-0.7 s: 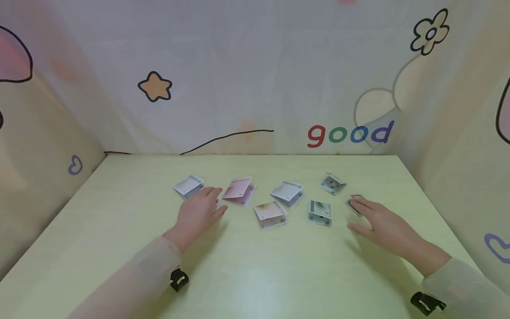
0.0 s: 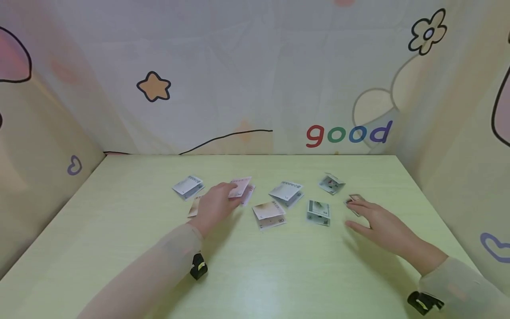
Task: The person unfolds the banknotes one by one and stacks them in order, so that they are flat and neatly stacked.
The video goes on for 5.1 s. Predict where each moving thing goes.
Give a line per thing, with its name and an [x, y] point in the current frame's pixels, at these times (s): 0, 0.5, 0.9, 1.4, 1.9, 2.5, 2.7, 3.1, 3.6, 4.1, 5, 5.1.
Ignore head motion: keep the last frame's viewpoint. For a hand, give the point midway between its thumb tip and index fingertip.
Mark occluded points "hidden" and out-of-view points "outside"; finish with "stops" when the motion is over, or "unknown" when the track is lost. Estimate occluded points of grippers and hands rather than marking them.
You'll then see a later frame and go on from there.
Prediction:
pink 100 banknote: [241, 191] [243, 190] [241, 189] [240, 179] [239, 174] [263, 190] [270, 194] [279, 204] [284, 215] [285, 228] [290, 254] [290, 255]
left hand: [243, 191] [245, 191] [238, 181] [229, 168] [226, 167] [241, 182] [247, 186] [256, 196] [254, 204] [254, 216] [263, 242] [263, 243]
right hand: [342, 211] [341, 210] [340, 211] [335, 207] [327, 207] [314, 206] [310, 206] [310, 206] [315, 212] [317, 222] [317, 244] [317, 246]

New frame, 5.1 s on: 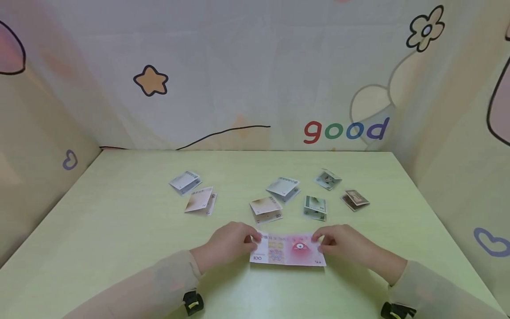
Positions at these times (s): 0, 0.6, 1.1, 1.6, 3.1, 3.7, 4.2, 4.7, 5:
left hand: [260, 238] [262, 247] [262, 254] [265, 255] [199, 193] [195, 182] [196, 181] [189, 178] [179, 172]
right hand: [313, 241] [317, 245] [317, 256] [316, 255] [305, 264] stops

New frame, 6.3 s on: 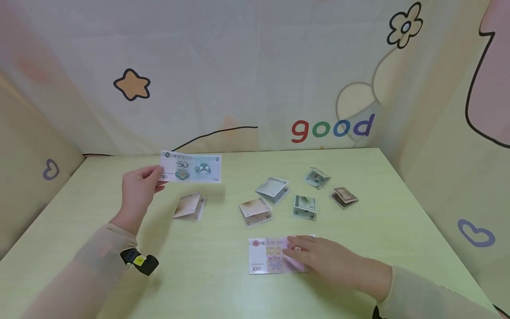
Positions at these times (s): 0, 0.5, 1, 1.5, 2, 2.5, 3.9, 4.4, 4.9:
green 50 banknote: [190, 167] [216, 183] [237, 200] [253, 213] [263, 221] [271, 226] [285, 252] stops
left hand: [171, 166] [195, 179] [214, 192] [229, 203] [237, 210] [244, 219] [259, 249] [261, 252] [263, 263]
right hand: [294, 252] [293, 236] [294, 224] [293, 221] [292, 221] [300, 220] [308, 240] [310, 242] [308, 245]

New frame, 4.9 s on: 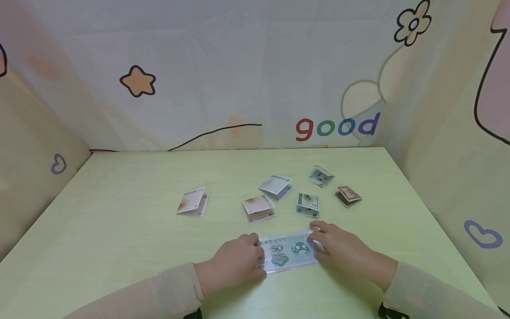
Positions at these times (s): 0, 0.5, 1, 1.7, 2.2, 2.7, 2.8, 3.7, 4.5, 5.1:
green 50 banknote: [276, 187] [276, 187] [276, 187] [276, 187] [276, 187] [276, 187] [276, 187] [279, 187] [269, 180] [262, 172]
left hand: [265, 260] [262, 254] [260, 255] [260, 257] [268, 219] [269, 190] [271, 189] [279, 188] [257, 167] [241, 167]
right hand: [311, 244] [310, 251] [304, 256] [292, 266] stops

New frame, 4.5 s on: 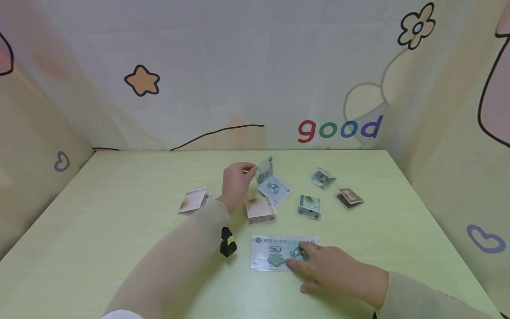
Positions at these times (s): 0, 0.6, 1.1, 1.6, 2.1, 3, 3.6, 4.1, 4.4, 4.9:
green 50 banknote: [271, 181] [264, 173] [258, 177] [261, 185] [266, 193] [267, 206] [275, 215] [277, 227] [280, 232] [282, 240]
left hand: [259, 168] [243, 167] [239, 174] [241, 182] [242, 189] [242, 200] [247, 209] [248, 215] [249, 220] [251, 231]
right hand: [293, 269] [293, 268] [293, 269] [293, 268] [291, 267] [289, 260] [304, 216] [307, 221] [309, 223] [311, 227]

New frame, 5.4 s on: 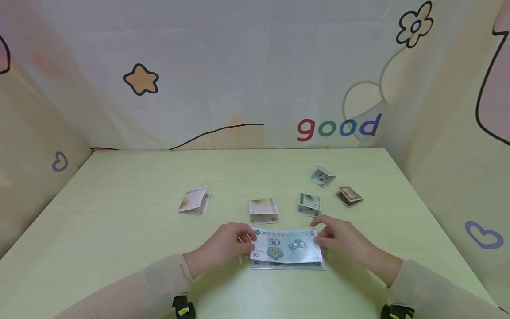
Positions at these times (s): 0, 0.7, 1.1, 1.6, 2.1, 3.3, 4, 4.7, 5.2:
brown 20 banknote: [194, 200] [194, 200] [194, 200] [194, 200] [194, 200] [199, 198] [197, 198] [207, 190] [227, 206]
left hand: [257, 239] [260, 247] [260, 248] [260, 248] [256, 235] [202, 194] [188, 188] [185, 190] [202, 204]
right hand: [311, 230] [312, 242] [311, 244] [302, 251] [298, 259] stops

